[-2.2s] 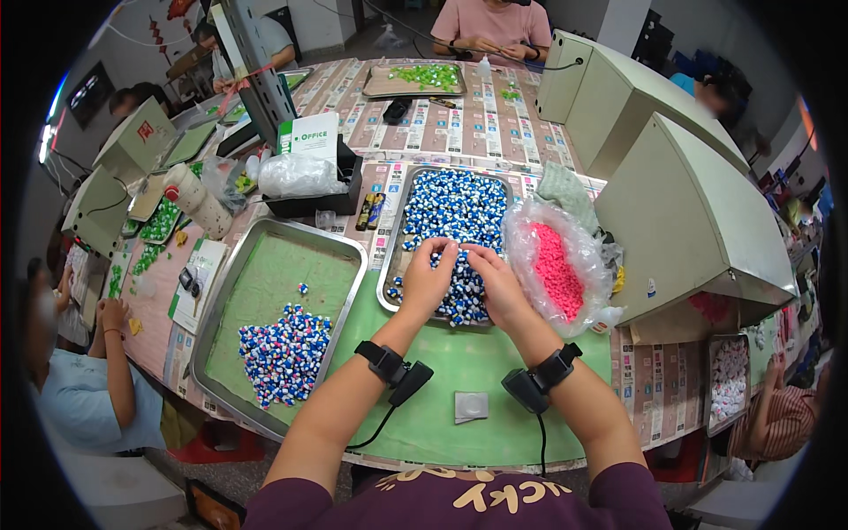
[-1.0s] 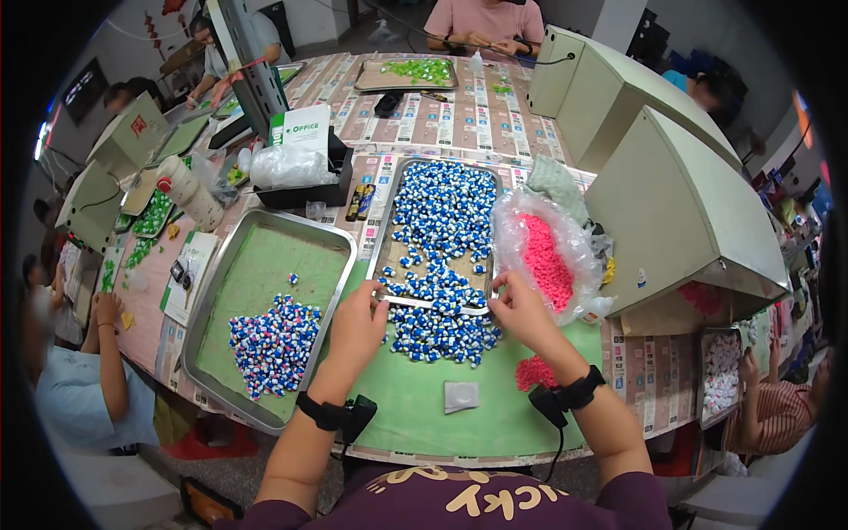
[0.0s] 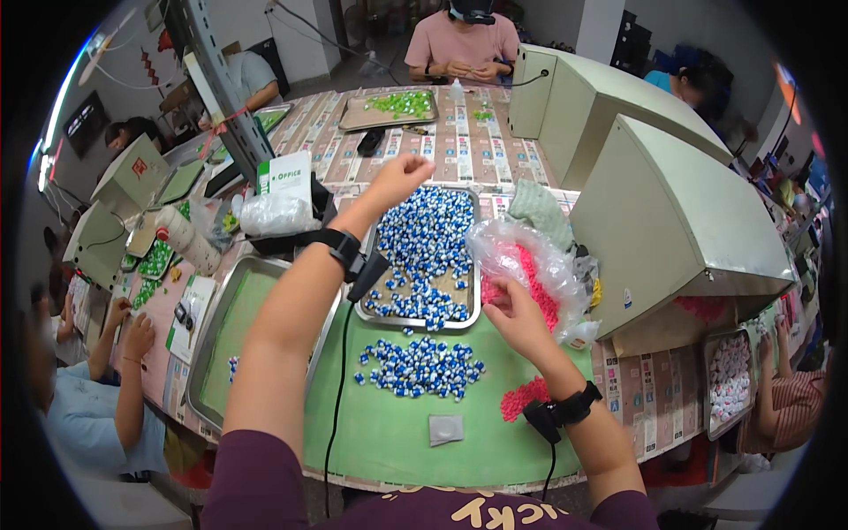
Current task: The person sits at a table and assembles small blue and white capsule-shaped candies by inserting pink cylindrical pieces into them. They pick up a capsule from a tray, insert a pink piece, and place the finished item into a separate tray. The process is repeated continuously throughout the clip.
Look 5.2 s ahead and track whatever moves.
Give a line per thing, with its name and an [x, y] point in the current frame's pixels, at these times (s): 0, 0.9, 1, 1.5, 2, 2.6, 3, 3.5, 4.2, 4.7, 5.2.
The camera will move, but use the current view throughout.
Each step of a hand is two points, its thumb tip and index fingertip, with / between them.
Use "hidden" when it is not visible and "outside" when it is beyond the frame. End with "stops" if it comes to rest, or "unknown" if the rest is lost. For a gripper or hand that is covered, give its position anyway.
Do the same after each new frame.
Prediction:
left hand: [432, 169]/[427, 170] [454, 240]/[453, 233] [444, 227]/[445, 212] [409, 205]/[418, 194] [256, 188]/[297, 180] [388, 136]/[394, 141] [423, 204]/[418, 205] [423, 210]/[418, 206] [519, 285]/[521, 286] [489, 254]/[498, 255] [411, 197]/[404, 183]
right hand: [484, 309]/[491, 282] [462, 249]/[467, 227] [462, 244]/[464, 225] [534, 286]/[526, 270] unknown

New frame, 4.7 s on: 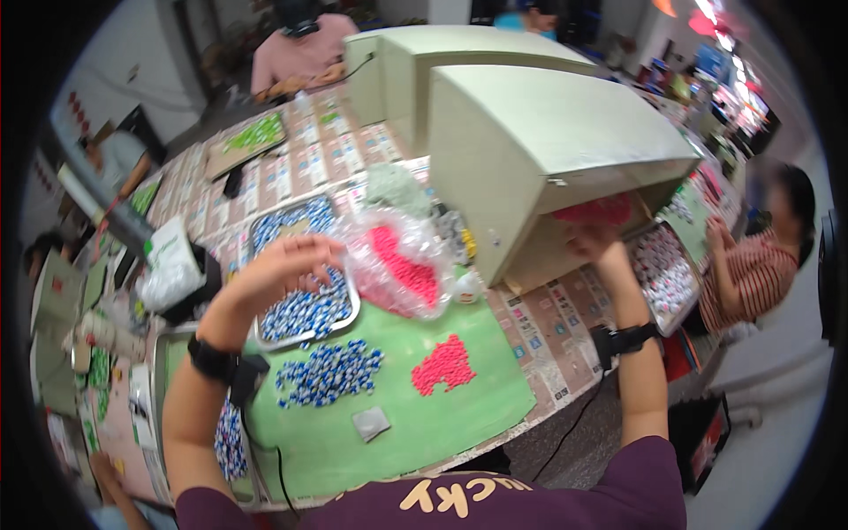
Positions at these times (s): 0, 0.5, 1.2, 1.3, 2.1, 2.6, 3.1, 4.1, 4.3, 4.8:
handful of blue and white capsules: hidden hidden [307, 272] [305, 275] [311, 282] [314, 308] [324, 350] hidden hidden hidden
handful of blue and white capsules: hidden hidden hidden hidden hidden hidden hidden [312, 312] [312, 314] [323, 330]
left hand: [325, 253]/[340, 250] [274, 224]/[265, 213] [293, 254]/[297, 248] [290, 254]/[295, 248] [293, 267]/[282, 263] [289, 276]/[294, 283] [303, 318]/[304, 316] [292, 300]/[284, 296] [290, 300]/[287, 299] [302, 307]/[306, 307]
right hand: [569, 238]/[572, 232] [394, 329]/[383, 303] [304, 261]/[307, 244] [306, 262]/[309, 246] [302, 262]/[310, 246] [304, 289]/[312, 282] [331, 336]/[326, 327] [310, 293]/[315, 286] [310, 296]/[315, 291] [318, 313]/[319, 306]

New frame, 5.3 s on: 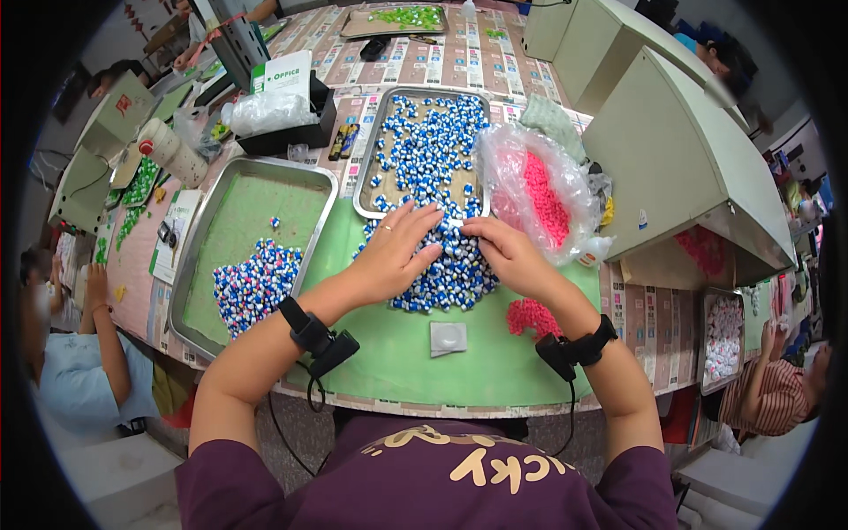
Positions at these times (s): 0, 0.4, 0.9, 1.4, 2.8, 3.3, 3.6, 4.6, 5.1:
blue and white capsule: hidden hidden [390, 308] [382, 300] [475, 344] hidden hidden hidden [394, 288]
left hand: [432, 251]/[439, 215] [395, 295]/[393, 265] [394, 317]/[393, 299] [378, 302]/[384, 286] [463, 332]/[480, 331] [455, 329]/[460, 321] [456, 336]/[463, 327] [448, 322]/[453, 311] [390, 294]/[396, 273]
right hand: [481, 242]/[466, 232] [534, 297]/[526, 290] [526, 334]/[525, 330] [528, 335]/[529, 331] [485, 338]/[498, 336] [472, 326]/[490, 329] [479, 333]/[485, 336] [477, 320]/[498, 326] [483, 332]/[479, 335]

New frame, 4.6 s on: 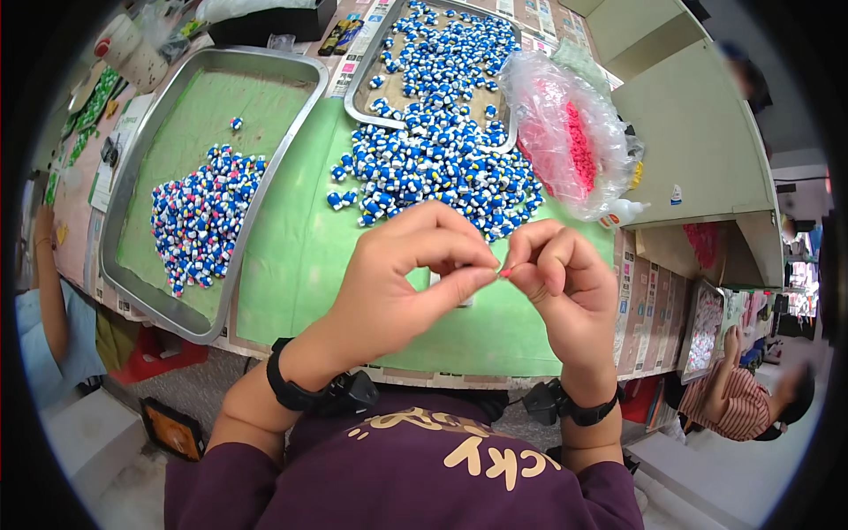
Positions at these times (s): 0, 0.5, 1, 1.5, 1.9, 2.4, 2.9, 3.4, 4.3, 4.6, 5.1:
blue and white capsule: hidden [403, 215] [454, 229] [475, 236] [452, 257] [192, 204] hidden hidden hidden hidden hidden
blue and white capsule: hidden hidden hidden hidden hidden [409, 260] [404, 262] [460, 293] [457, 256] [410, 226] [465, 235]
small pink piece: [505, 273] [504, 266] [502, 259] [481, 242] hidden hidden hidden hidden hidden hidden hidden
small pink piece: hidden hidden hidden hidden hidden hidden hidden [516, 296] [500, 264] stops
left hand: [475, 272]/[487, 258] [398, 223]/[408, 194] [438, 241]/[436, 217] [470, 262]/[465, 232] [426, 264]/[421, 255] [195, 212]/[187, 198] [400, 270]/[407, 252] [450, 285]/[467, 276] [459, 270]/[470, 252] [415, 238]/[425, 213] [452, 249]/[457, 216]
right hand: [514, 274]/[545, 286] [502, 288]/[501, 291] [511, 259]/[545, 273] [487, 244]/[524, 267] [522, 268]/[569, 249] [540, 294]/[544, 291] [528, 308]/[526, 304] [521, 302]/[543, 305] [515, 280]/[522, 276] [494, 285]/[496, 282] [504, 262]/[540, 274]

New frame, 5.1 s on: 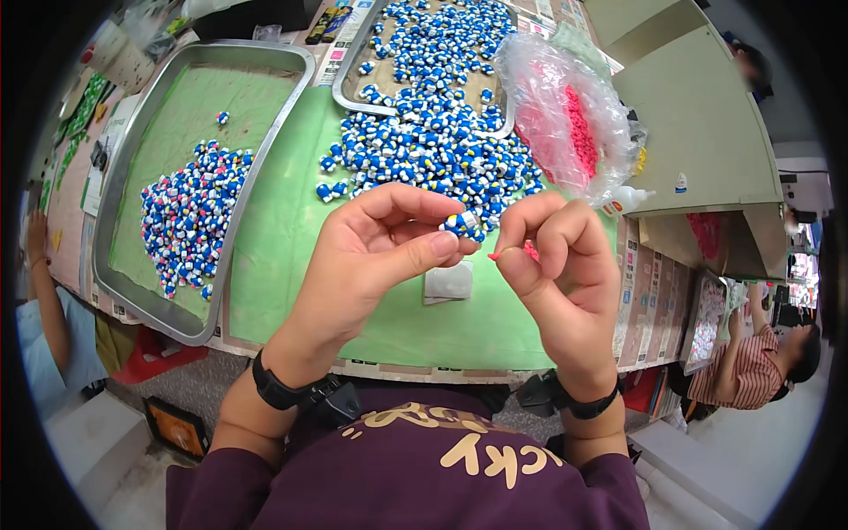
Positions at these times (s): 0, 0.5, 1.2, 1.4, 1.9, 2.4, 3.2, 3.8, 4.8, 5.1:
blue and white capsule: [460, 225] [471, 224] [425, 239] [183, 208] hidden hidden hidden hidden hidden hidden
blue and white capsule: [412, 252] [412, 252] [412, 252] [412, 252] [412, 252] [412, 253] [406, 233] [398, 209] [474, 211] [455, 231]
small pink piece: [493, 256] [480, 230] hidden hidden hidden hidden hidden hidden hidden hidden
small pink piece: hidden hidden hidden hidden hidden hidden [489, 277] hidden [479, 218] hidden
left hand: [446, 241]/[451, 206] [465, 253]/[462, 215] [401, 249]/[393, 231] [187, 212]/[177, 204] [163, 236]/[156, 229] [411, 268]/[416, 249] [474, 282]/[480, 278] [393, 227]/[401, 189] [462, 240]/[463, 208] [427, 242]/[426, 222]
right hand: [502, 255]/[541, 267] [489, 237]/[518, 258] [508, 252]/[555, 241] [560, 249]/[570, 248] [530, 262]/[526, 263] [521, 273]/[513, 272] [493, 283]/[530, 303] [495, 277]/[492, 277] [483, 229]/[520, 246] [496, 225]/[545, 222]

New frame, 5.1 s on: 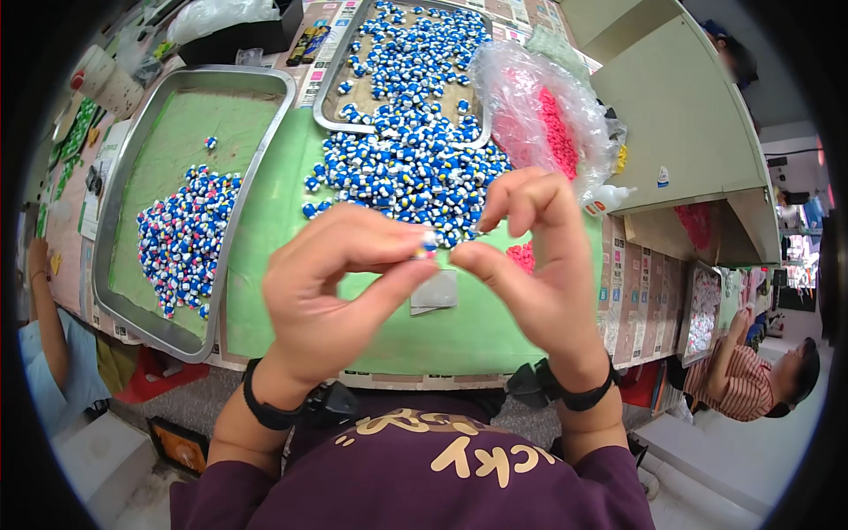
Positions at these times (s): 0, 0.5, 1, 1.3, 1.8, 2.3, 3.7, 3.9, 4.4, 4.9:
blue and white capsule: hidden hidden hidden [369, 243] hidden hidden [378, 230] [349, 223] [419, 226] [441, 232]
small pink piece: hidden hidden hidden hidden hidden [489, 289] hidden [454, 292] [451, 273] [450, 236]
left hand: [403, 257]/[399, 239] [145, 265]/[139, 260] [341, 263]/[342, 236] [364, 253]/[364, 236] [399, 269]/[420, 255] [466, 292]/[482, 281] [382, 239]/[393, 221] [349, 231]/[357, 208] [409, 242]/[414, 206] [432, 251]/[431, 213]
right hand: [468, 236]/[514, 230] [525, 262]/[525, 261] [516, 261]/[513, 262] [512, 263]/[508, 263] [509, 270]/[503, 270] [498, 299]/[509, 299] [467, 284]/[474, 280] [462, 286]/[469, 280] [462, 273]/[466, 266] [456, 239]/[462, 231]

